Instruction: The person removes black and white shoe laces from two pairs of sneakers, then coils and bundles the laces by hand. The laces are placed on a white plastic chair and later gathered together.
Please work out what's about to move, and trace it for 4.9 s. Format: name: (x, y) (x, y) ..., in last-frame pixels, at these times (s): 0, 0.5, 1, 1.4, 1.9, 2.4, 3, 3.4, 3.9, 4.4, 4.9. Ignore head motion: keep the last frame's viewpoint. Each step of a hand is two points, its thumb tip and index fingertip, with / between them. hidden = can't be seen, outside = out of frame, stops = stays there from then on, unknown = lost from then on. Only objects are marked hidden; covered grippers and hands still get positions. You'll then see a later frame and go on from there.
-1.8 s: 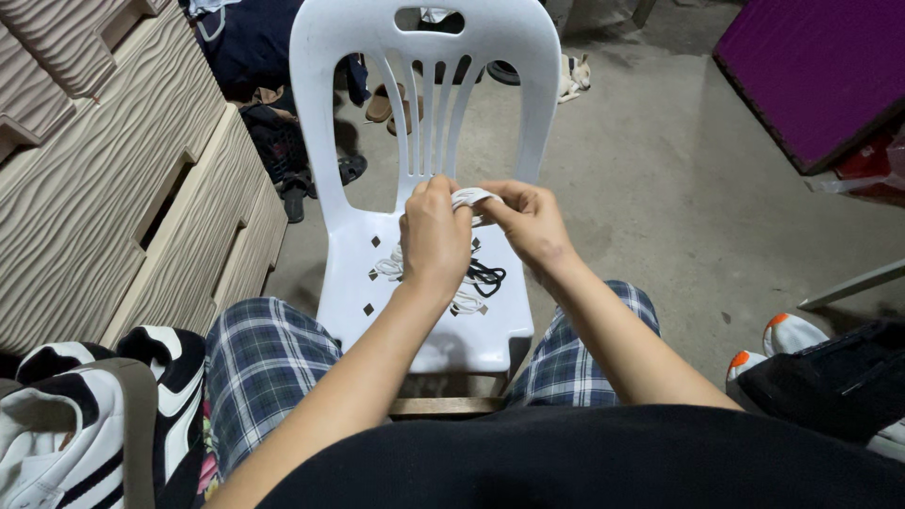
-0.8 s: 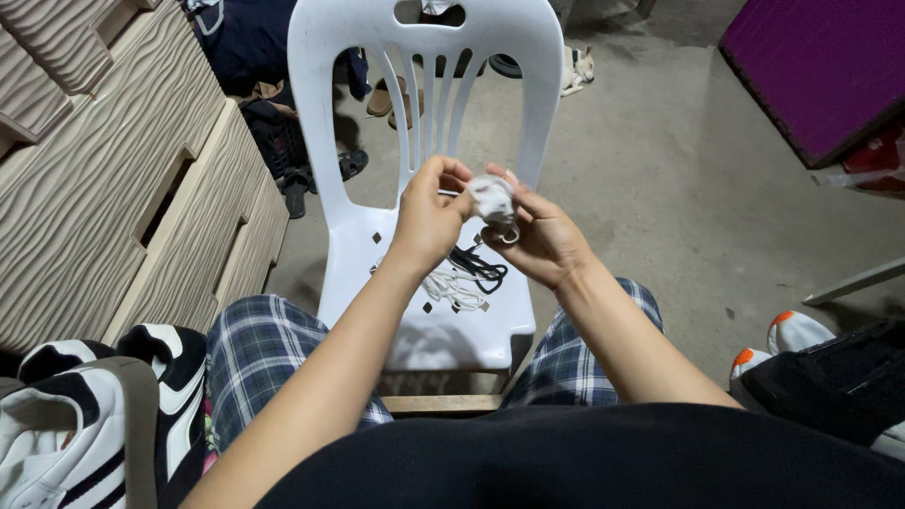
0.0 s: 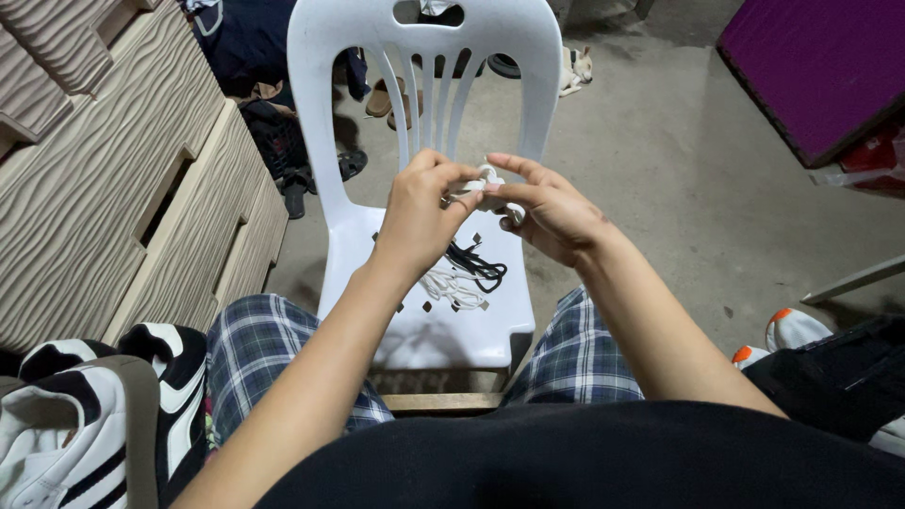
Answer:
white shoelace bundle: (485, 189) (478, 154) (493, 172) (486, 192) (397, 232) (396, 288) (403, 283) (368, 253) (375, 201) (336, 225) (341, 240)
white shoelace bundle: (440, 284) (440, 284) (440, 284) (440, 284) (440, 284) (440, 284) (396, 185) (389, 136) (364, 77) (337, 142) (339, 159)
off-white shoelace bundle: (462, 290) (462, 290) (462, 290) (462, 290) (462, 290) (462, 290) (462, 290) (462, 290) (462, 290) (462, 290) (431, 264)
left hand: (478, 196)/(476, 174) (449, 157)/(458, 151) (458, 186)/(465, 180) (459, 212)/(466, 206) (396, 236)/(408, 227) (406, 296)/(397, 270) (398, 251)/(392, 262) (367, 237)/(370, 240) (384, 185)/(406, 192) (347, 187)/(351, 194) (351, 201)/(359, 216)
right hand: (494, 184)/(489, 160) (517, 155)/(511, 149) (538, 159)/(540, 151) (524, 172)/(546, 169) (502, 181)/(503, 176) (468, 234)/(461, 231) (431, 257)/(428, 255) (429, 215)/(428, 220) (426, 167)/(420, 171) (428, 224)/(427, 219) (426, 266)/(432, 257)

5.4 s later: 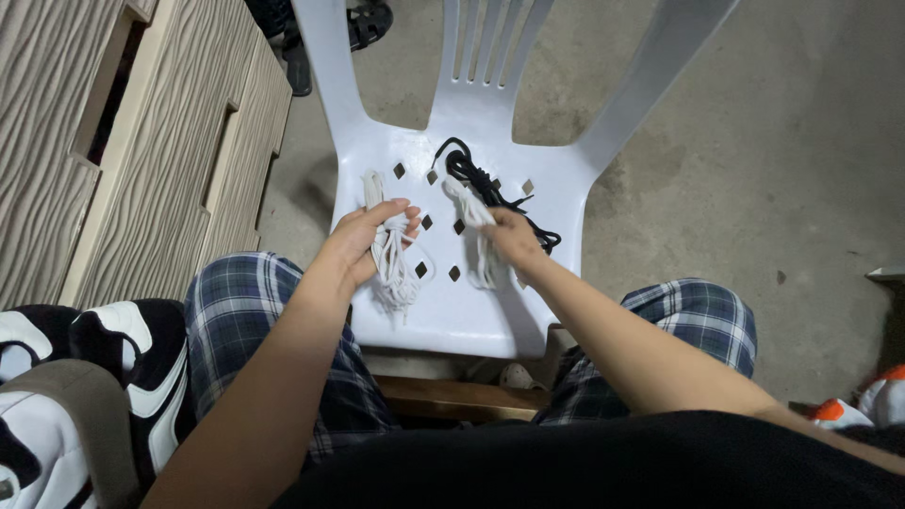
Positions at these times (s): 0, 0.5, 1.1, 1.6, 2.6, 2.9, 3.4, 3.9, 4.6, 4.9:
white shoelace bundle: (382, 233) (397, 204) (360, 203) (377, 204) (300, 235) (147, 266) outside outside outside outside
white shoelace bundle: (393, 252) (414, 218) (381, 214) (397, 215) (320, 264) (183, 289) outside outside outside outside
off-white shoelace bundle: (477, 229) (437, 231) (402, 211) (423, 215) (353, 229) (251, 248) outside outside outside (47, 355)
black shoelace bundle: (492, 194) (492, 194) (481, 186) (485, 165) (332, 219) (137, 272) outside outside outside outside
left hand: (402, 200)/(408, 206) (408, 162)/(426, 159) (358, 161)/(369, 155) (381, 155)/(386, 152) (296, 164)/(312, 163) (80, 184)/(115, 174) outside outside outside outside
right hand: (480, 227)/(475, 216) (437, 229)/(427, 185) (468, 228)/(469, 196) (487, 178)/(477, 163) (341, 220)/(340, 216) (172, 260)/(175, 240) outside outside outside outside

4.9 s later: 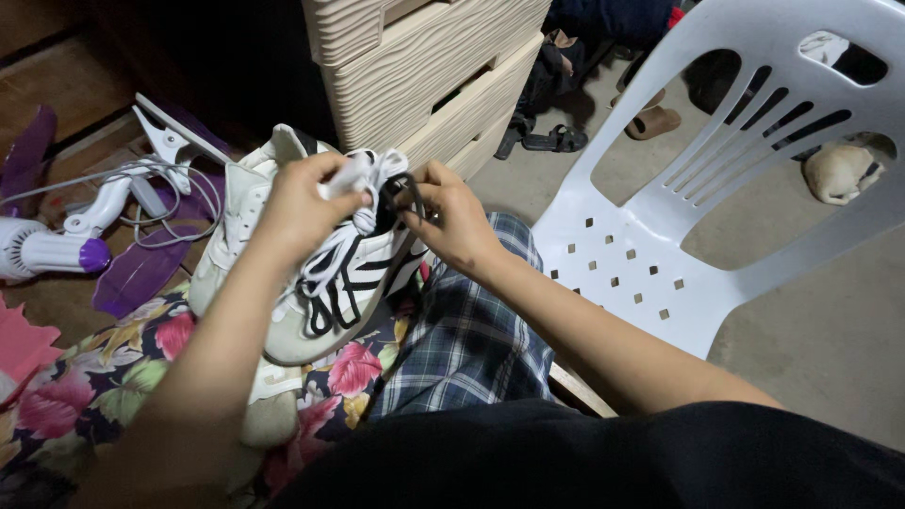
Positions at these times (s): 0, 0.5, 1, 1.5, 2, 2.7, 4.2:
white shoelace bundle: (339, 212) (300, 195) (323, 215) (285, 183) (348, 204) (358, 218) (373, 202)
white shoelace bundle: (348, 223) (324, 202) (344, 225) (322, 216) (341, 237) (338, 245) (382, 222)
off-white shoelace bundle: (363, 209) (344, 184) (365, 211) (345, 206) (357, 230) (354, 241) (387, 231)
black shoelace bundle: (371, 230) (351, 247) (324, 281) (324, 281) (324, 281) (324, 281) hidden
left hand: (366, 200)/(358, 172) (328, 163)/(317, 158) (361, 191)/(351, 180) (302, 131)/(298, 180) (370, 199)/(364, 190) (362, 207)/(370, 193) (369, 197)/(363, 192)
right hand: (405, 218)/(399, 204) (397, 230)/(375, 185) (380, 218)/(388, 173) (377, 219)/(378, 204) (379, 226)/(379, 213) (391, 222)/(384, 197) (644, 147)/(635, 121)

